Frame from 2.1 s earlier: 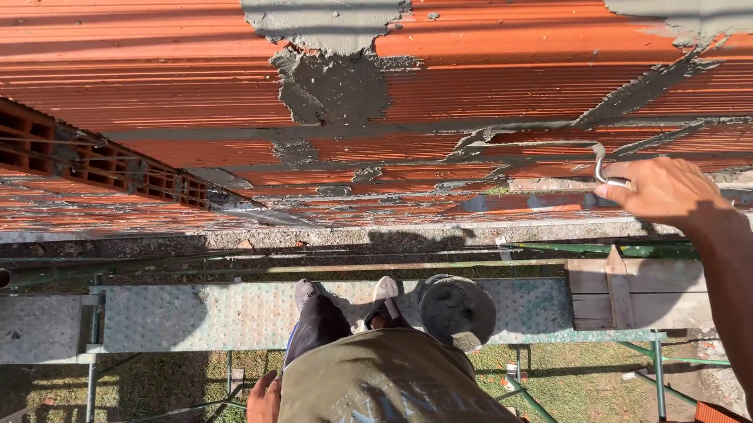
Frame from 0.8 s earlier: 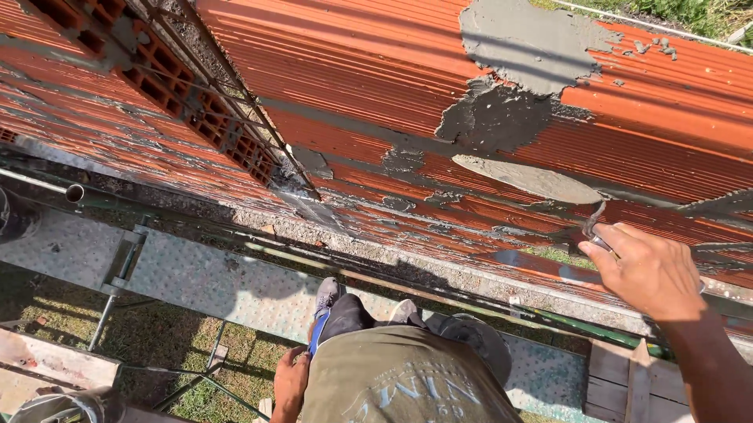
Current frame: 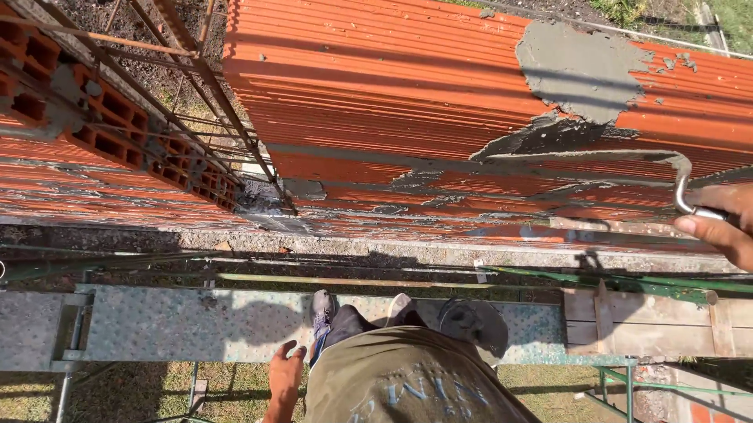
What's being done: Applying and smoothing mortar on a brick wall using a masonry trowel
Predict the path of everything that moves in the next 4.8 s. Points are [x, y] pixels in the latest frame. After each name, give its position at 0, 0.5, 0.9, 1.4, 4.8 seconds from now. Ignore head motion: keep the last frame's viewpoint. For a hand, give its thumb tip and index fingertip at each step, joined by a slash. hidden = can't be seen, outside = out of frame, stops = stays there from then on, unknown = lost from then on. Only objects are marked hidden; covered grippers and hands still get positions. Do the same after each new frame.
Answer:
metal masonry trowel: [612, 154] [620, 253] [575, 234] [556, 240] [460, 343]
left hand: [301, 348]/[295, 341] [295, 363]/[288, 357] [315, 354]/[306, 347] [342, 413]/[326, 406] unknown
right hand: [678, 223]/[681, 216] [666, 314]/[673, 303] [609, 274]/[613, 261] [609, 255]/[601, 247] [463, 370]/[465, 368]

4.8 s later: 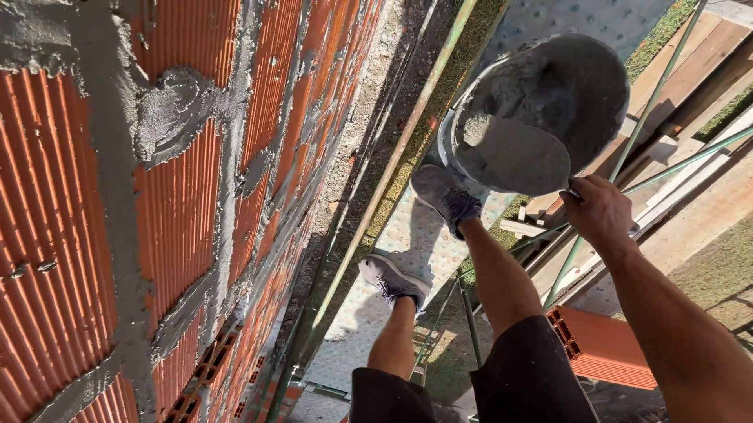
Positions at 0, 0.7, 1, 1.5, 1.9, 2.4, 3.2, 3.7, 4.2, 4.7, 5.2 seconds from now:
metal masonry trowel: [524, 157] hidden outside outside hidden hidden hidden hidden outside hidden hidden

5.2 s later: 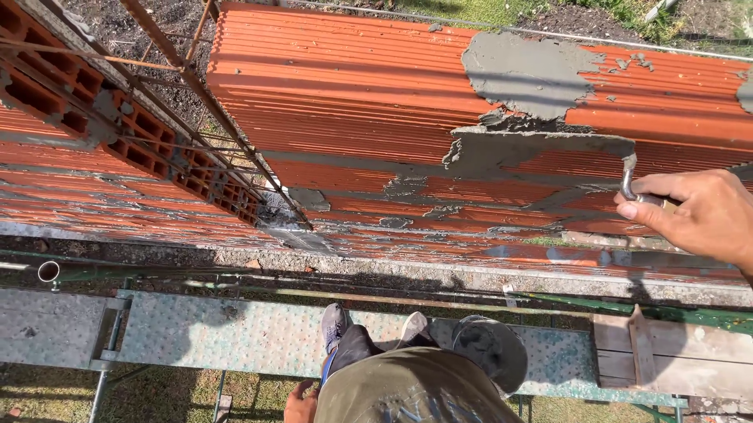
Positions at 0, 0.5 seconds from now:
metal masonry trowel: [562, 143] [521, 204]
right hand: [628, 205]/[623, 195] [559, 255]/[569, 239]

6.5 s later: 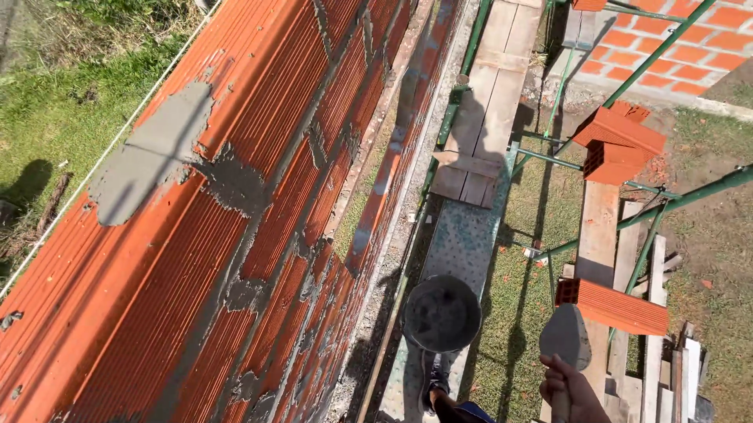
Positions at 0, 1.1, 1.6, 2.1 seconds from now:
metal masonry trowel: [565, 341] hidden hidden [570, 375]
black mortar bucket: [442, 314] [440, 291] [451, 282] [492, 266]

